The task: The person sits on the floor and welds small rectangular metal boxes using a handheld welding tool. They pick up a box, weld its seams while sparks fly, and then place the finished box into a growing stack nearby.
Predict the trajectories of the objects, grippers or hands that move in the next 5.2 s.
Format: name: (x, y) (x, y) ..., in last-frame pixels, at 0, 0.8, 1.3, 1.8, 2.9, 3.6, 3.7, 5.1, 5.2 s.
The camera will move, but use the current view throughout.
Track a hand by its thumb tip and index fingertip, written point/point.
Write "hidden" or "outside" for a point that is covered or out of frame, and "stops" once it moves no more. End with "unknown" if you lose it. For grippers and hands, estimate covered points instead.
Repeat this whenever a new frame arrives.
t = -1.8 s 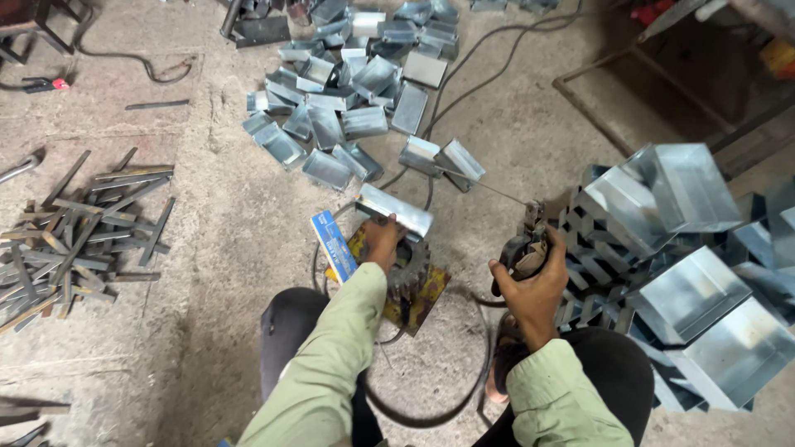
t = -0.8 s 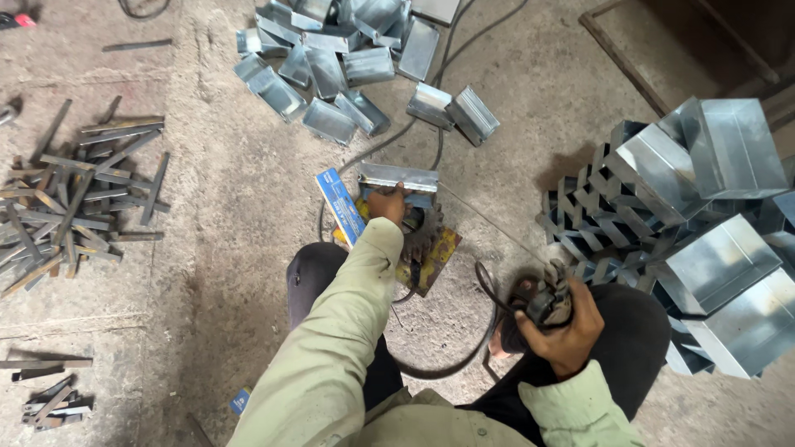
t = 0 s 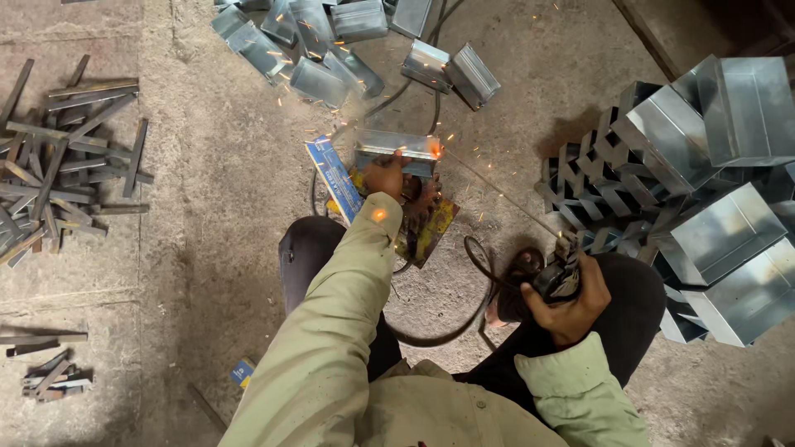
welding electrode holder: (558, 273) (552, 270) (557, 268) (552, 267) (571, 188) (556, 204) stops
small rectangular metal box: (396, 151) (397, 150) (396, 148) (396, 152) (396, 156) (405, 142) stops
left hand: (399, 150)/(400, 154) (395, 152)/(400, 156) (397, 150)/(399, 153) (393, 154)/(393, 157) (409, 188)/(406, 175) (396, 136)/(403, 116) (398, 135)/(403, 114) (399, 151)/(399, 112) (397, 144)/(398, 106)
right hand: (529, 280)/(568, 249) (525, 279)/(562, 245) (526, 281)/(559, 245) (524, 278)/(561, 244) (536, 197)/(600, 170) (523, 219)/(574, 186) (524, 219)/(574, 187) (522, 218)/(569, 187) (519, 222)/(562, 190)

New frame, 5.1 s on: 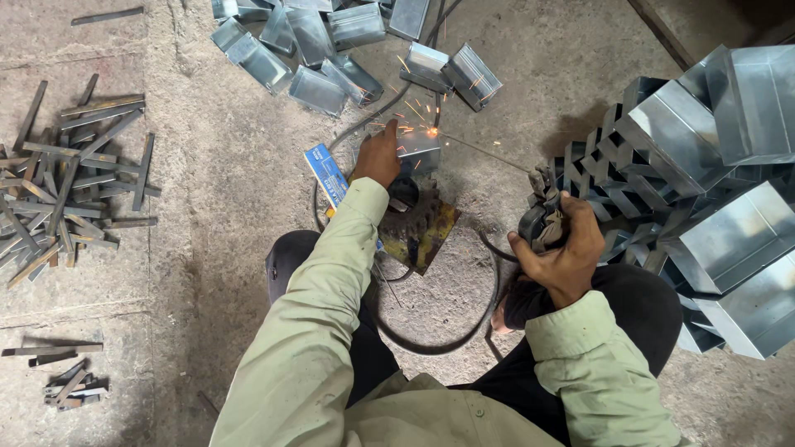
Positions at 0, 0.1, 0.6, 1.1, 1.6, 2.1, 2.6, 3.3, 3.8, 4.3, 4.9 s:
welding electrode holder: (544, 217) (544, 217) (547, 215) (545, 216) (548, 216) (561, 214) (559, 224) (537, 237) (537, 238) (539, 237) (561, 232)
small rectangular metal box: (405, 147) (405, 147) (404, 144) (406, 143) (404, 143) (404, 144) (380, 140) (384, 139) (384, 139) (383, 139) (388, 144)
left hand: (395, 160)/(393, 121) (394, 153)/(392, 115) (397, 151)/(389, 112) (392, 152)/(392, 117) (398, 148)/(391, 111) (396, 158)/(395, 132) (379, 143)/(379, 146) (381, 141)/(384, 145) (382, 142)/(384, 146) (387, 140)/(391, 144) (390, 139)/(393, 147)
right hand: (515, 231)/(562, 199) (512, 235)/(555, 202) (515, 233)/(561, 201) (516, 232)/(560, 201) (516, 233)/(559, 204) (527, 226)/(581, 199) (530, 240)/(582, 208) (510, 251)/(554, 219) (511, 252)/(555, 219) (510, 252)/(548, 219) (528, 243)/(579, 212)

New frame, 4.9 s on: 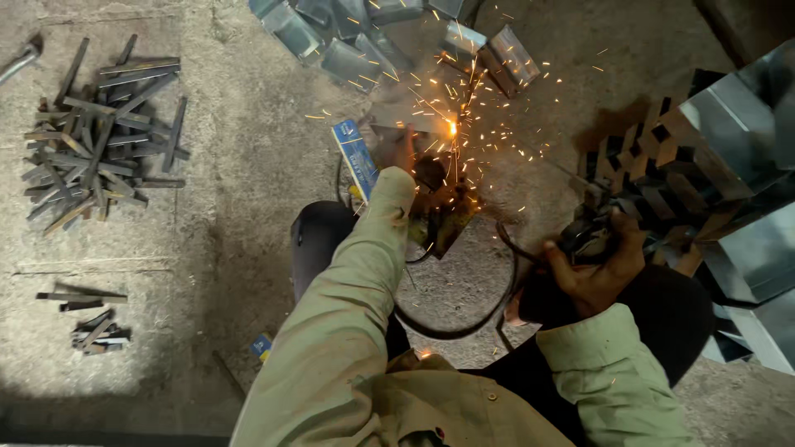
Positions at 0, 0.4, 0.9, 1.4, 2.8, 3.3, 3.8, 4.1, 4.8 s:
welding electrode holder: (589, 232) (610, 226) (630, 222) (590, 222) (571, 232) (572, 262) stops
small rectangular metal box: (410, 129) (398, 124) (396, 149) hidden hidden hidden hidden hidden hidden
small rectangular metal box: (778, 106) (778, 106) (778, 106) (778, 106) (429, 194) (437, 166) (423, 171) stops
left hand: (412, 123)/(414, 132) (397, 125)/(394, 128) (394, 142)/(389, 140) outside (422, 202)/(422, 162) (421, 176)/(435, 138) (389, 106)/(373, 82) (367, 94)/(354, 81) (369, 94)/(358, 79)
right hand: (552, 242)/(610, 213) (568, 230)/(636, 217) (586, 222)/(652, 218) (555, 223)/(608, 209) (533, 240)/(596, 218) (535, 267)/(599, 237) stops

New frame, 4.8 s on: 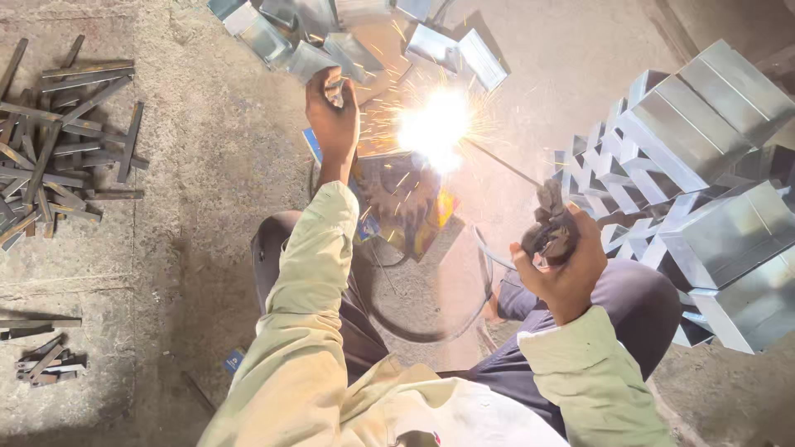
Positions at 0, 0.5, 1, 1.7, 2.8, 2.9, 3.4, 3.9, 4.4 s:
welding electrode holder: (551, 231) (554, 234) (562, 237) (565, 240) (544, 241) (541, 241) (541, 240) (546, 239) (568, 230)
small rectangular metal box: (395, 139) (404, 146) (411, 152) (387, 135) stops
left hand: (347, 85)/(335, 70) (344, 80)/(325, 66) (411, 158)/(399, 113) (387, 133)/(386, 140) (387, 135)/(391, 143) (387, 135)/(389, 143) (388, 137)/(391, 145) stops
right hand: (516, 247)/(569, 209) (521, 247)/(573, 211) (525, 241)/(586, 211) (530, 250)/(591, 216) (513, 255)/(564, 216) (512, 254)/(562, 216) (511, 256)/(557, 217) (514, 256)/(559, 215) (533, 240)/(595, 210)

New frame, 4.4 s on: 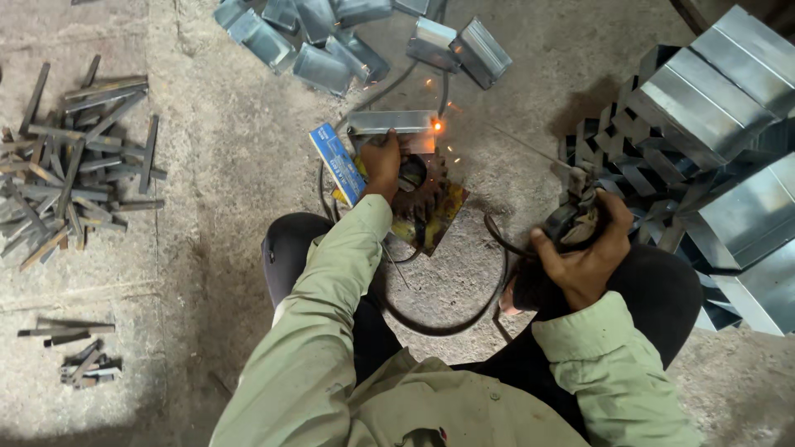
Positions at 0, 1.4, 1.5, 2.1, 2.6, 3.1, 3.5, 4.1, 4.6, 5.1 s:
welding electrode holder: (573, 216) (569, 207) (566, 207) (546, 205) (548, 209) (552, 209) (554, 214) (575, 211) (567, 225) (560, 230)
small rectangular metal box: (393, 129) (410, 144) (409, 138) (394, 145) (394, 145) (394, 145) (404, 139) (415, 134) (398, 127) (402, 126)
left hand: (393, 132)/(399, 137) (387, 138)/(402, 119) (387, 129)/(402, 112) (353, 98)/(354, 88) (351, 94)/(354, 81) (352, 92)/(353, 82) (351, 89)/(351, 78) (414, 154)/(401, 126) (398, 129)/(397, 134) (401, 128)/(406, 134)
right hand: (538, 228)/(600, 194) (533, 219)/(595, 181) (530, 222)/(590, 182) (515, 223)/(554, 179) (518, 223)/(569, 183) (519, 226)/(569, 184) (526, 224)/(576, 190) (541, 224)/(603, 191) (535, 236)/(593, 196) (530, 242)/(580, 200)

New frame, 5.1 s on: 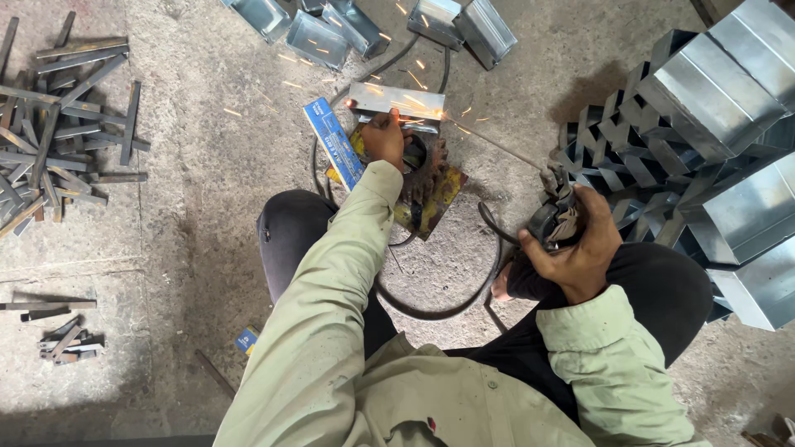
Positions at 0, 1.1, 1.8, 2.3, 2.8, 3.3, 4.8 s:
welding electrode holder: (556, 216) (617, 192) (573, 196) (564, 201) (555, 205) (571, 214) (578, 210)
small rectangular metal box: (396, 107) (392, 112) outside hidden hidden hidden hidden
small rectangular metal box: (712, 91) (712, 91) (712, 91) (722, 88) outside (428, 175) (405, 119)
left hand: (395, 109)/(400, 115) (388, 105)/(389, 110) outside (715, 105)/(715, 107) (697, 10)/outside (419, 192)/(421, 158) (364, 64)/(358, 46)
right hand: (525, 228)/(578, 186) (571, 205)/(651, 181) (541, 203)/(597, 177) (511, 225)/(543, 184) (527, 217)/(577, 180) (535, 232)/(600, 197) (539, 230)/(591, 178)

